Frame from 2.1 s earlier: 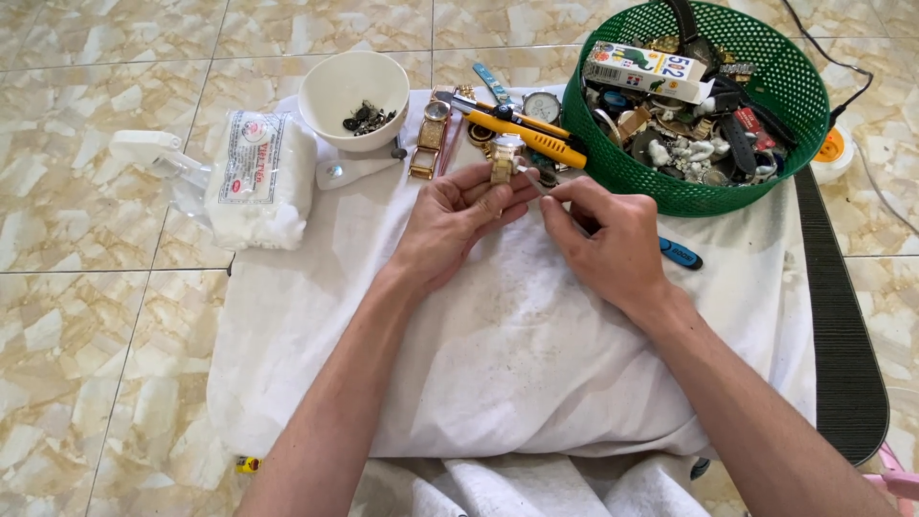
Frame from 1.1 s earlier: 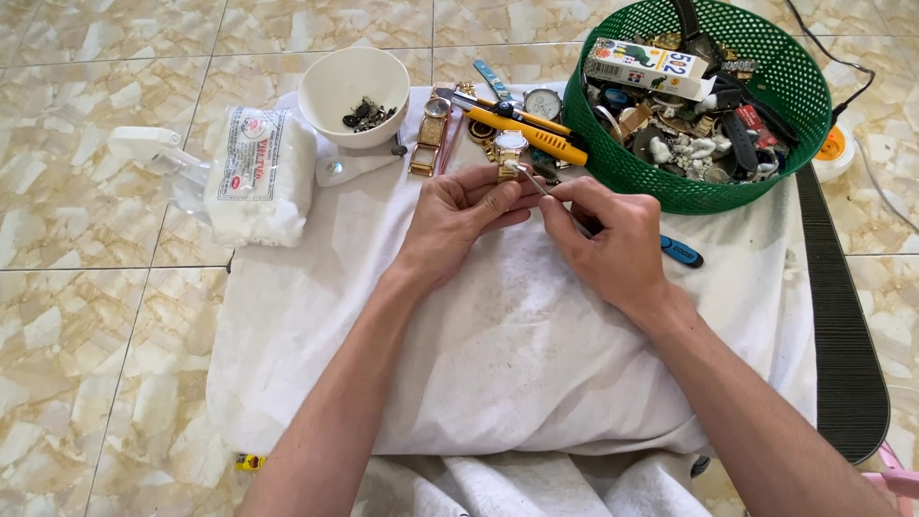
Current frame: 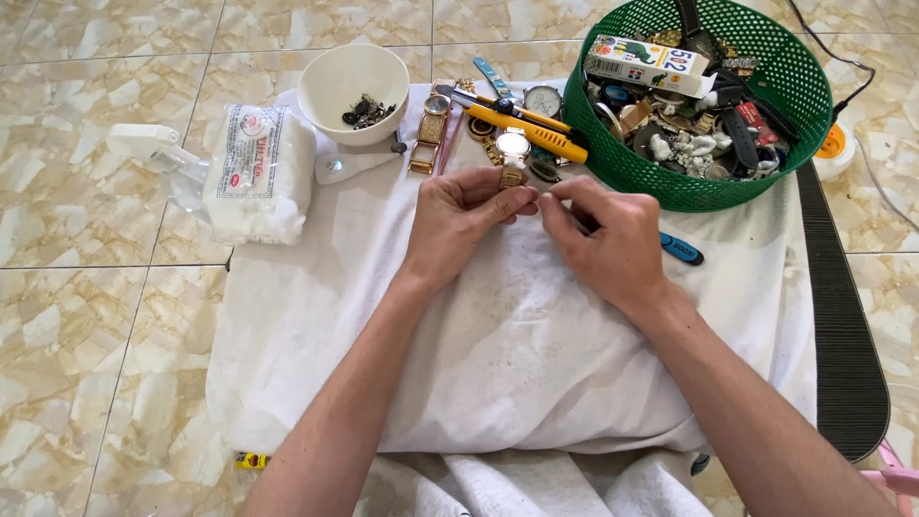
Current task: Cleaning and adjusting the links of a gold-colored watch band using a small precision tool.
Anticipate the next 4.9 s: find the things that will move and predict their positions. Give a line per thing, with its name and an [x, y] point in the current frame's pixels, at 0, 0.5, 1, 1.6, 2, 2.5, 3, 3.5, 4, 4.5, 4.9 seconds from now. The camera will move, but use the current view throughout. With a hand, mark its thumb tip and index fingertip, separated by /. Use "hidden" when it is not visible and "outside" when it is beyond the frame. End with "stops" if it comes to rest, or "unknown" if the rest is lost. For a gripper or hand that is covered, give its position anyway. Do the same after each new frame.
right hand: [544, 192]/[541, 193] [546, 199]/[543, 200] [548, 200]/[550, 203] [561, 207]/[558, 207] [559, 203]/[554, 206] [562, 205]/[556, 205] [567, 200]/[562, 203] [569, 202]/[565, 205] [553, 199]/[553, 205] [564, 207]/[563, 208] [560, 203]/[552, 205]

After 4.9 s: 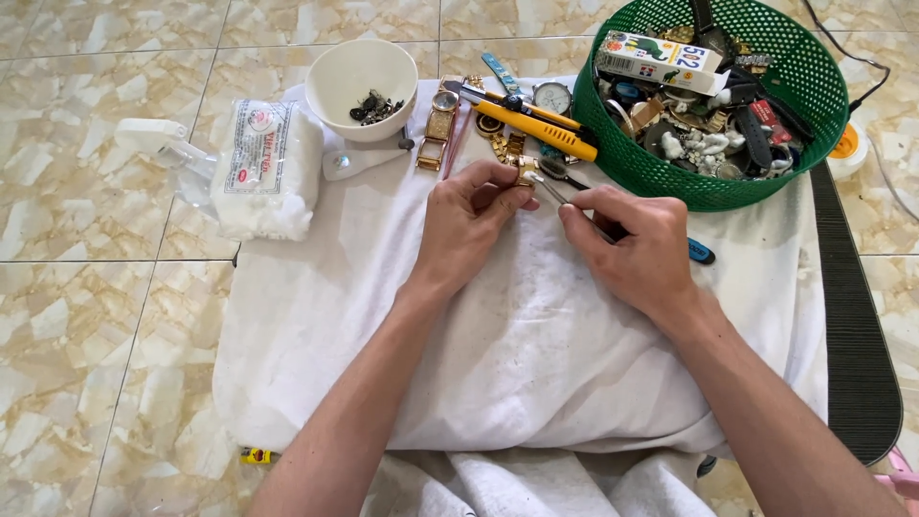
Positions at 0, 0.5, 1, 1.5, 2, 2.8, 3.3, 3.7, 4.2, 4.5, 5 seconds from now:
left hand: [530, 193]/[525, 180] [527, 192]/[525, 181] [538, 191]/[530, 181] [545, 192]/[534, 176] [545, 179]/[531, 164] stops
right hand: [570, 202]/[562, 204] [565, 202]/[556, 206] [550, 210]/[551, 215] [552, 218]/[556, 228] [559, 208]/[556, 221] [558, 208]/[555, 221] [562, 205]/[556, 217] [557, 208]/[552, 221] [551, 211]/[555, 220] [552, 209]/[552, 222] [558, 203]/[556, 214]

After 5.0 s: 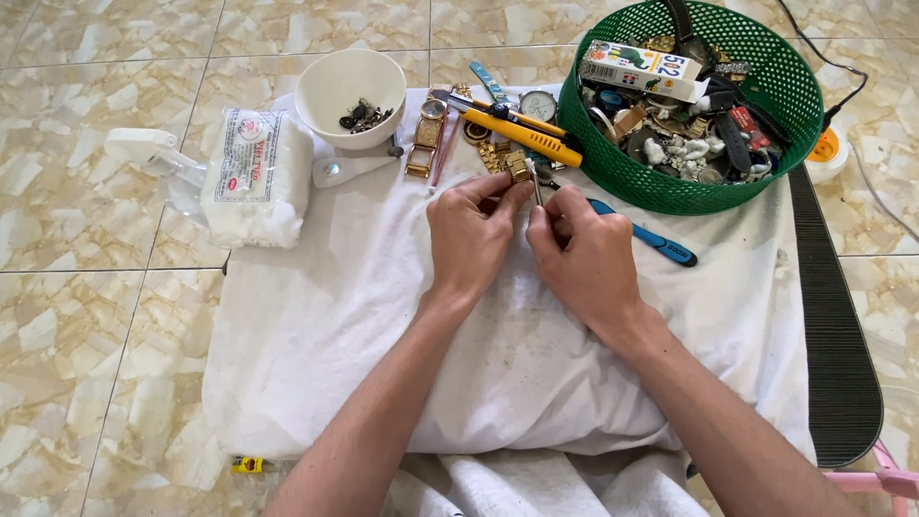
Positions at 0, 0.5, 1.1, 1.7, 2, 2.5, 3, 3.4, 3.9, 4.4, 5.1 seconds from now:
left hand: [533, 186]/[521, 173] [539, 193]/[541, 186] [533, 183]/[534, 188] [531, 194]/[537, 187] [536, 188]/[539, 189] [530, 192]/[535, 196] [530, 190]/[536, 200] [532, 191]/[533, 203] stops

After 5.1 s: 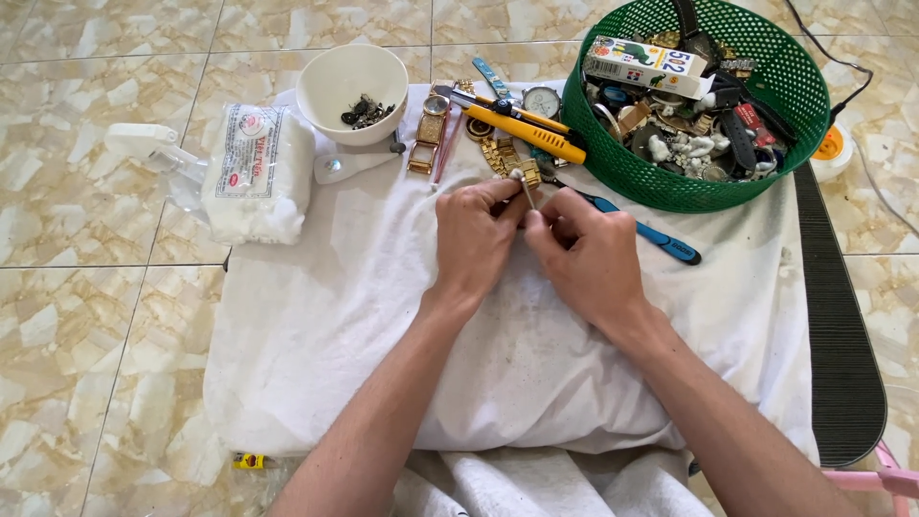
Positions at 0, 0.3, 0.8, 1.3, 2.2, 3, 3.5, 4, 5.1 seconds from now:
gold watch with white dial: [527, 172] [524, 173] [524, 175] [524, 174] [520, 168] [520, 170] [521, 168] [511, 155] [510, 164]
metal tweezers with cotton tip: [531, 205] [534, 202] [540, 199] [534, 202] [542, 198] [538, 201] [542, 199] [547, 194] [553, 191]
left hand: [531, 195]/[533, 203] [531, 191]/[530, 204] [533, 193]/[533, 205] [532, 192]/[534, 195] [540, 184]/[530, 180] [532, 188]/[533, 180] [538, 184]/[535, 182] [521, 170]/[526, 173] [525, 166]/[526, 161]
right hand: [542, 212]/[538, 225] [543, 211]/[541, 223] [547, 206]/[547, 215] [538, 213]/[541, 222] [549, 208]/[543, 216] [547, 210]/[541, 219] [547, 208]/[545, 220] [549, 202]/[545, 215] [554, 201]/[547, 208]

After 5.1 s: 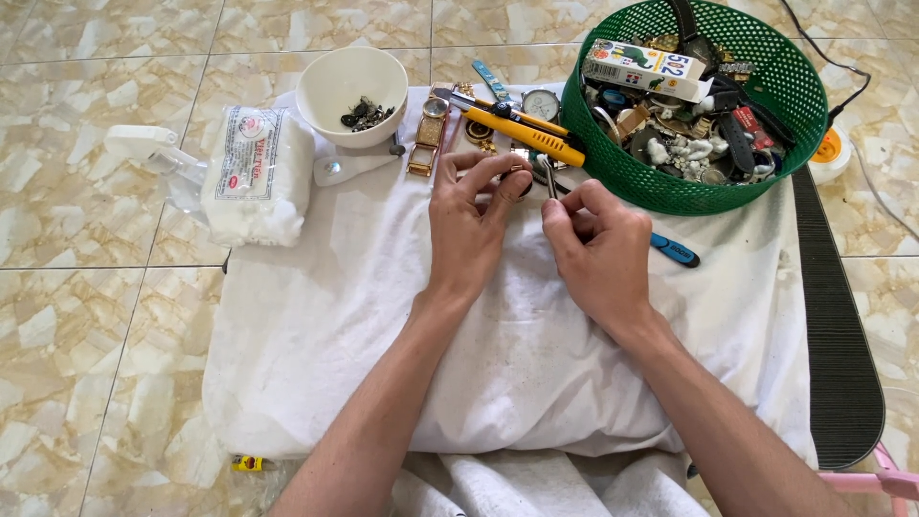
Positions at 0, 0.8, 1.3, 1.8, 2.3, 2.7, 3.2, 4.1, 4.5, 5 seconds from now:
gold watch with white dial: [510, 167] [504, 166] [511, 167] [507, 171] [513, 171] [523, 193] stops
left hand: [525, 169]/[526, 164] [517, 165]/[504, 158] [531, 170]/[516, 152] [537, 166]/[514, 156] [556, 170]/[529, 147] [556, 186]/[533, 163] [526, 204]/[539, 169] [528, 191]/[531, 167] [535, 178]/[527, 167] [539, 178]/[526, 171]

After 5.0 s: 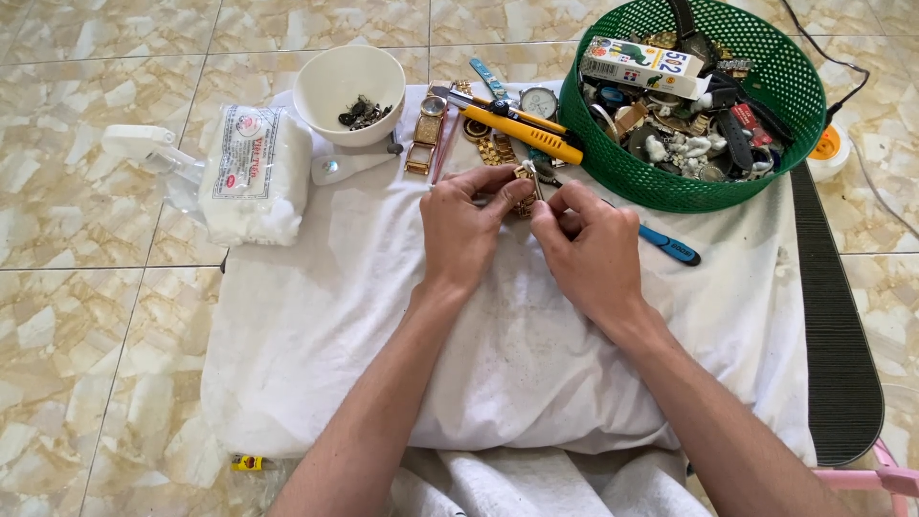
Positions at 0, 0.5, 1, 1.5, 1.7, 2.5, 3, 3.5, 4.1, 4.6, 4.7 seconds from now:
left hand: [536, 176]/[523, 169] [543, 202]/[533, 170] [535, 193]/[527, 171] stops

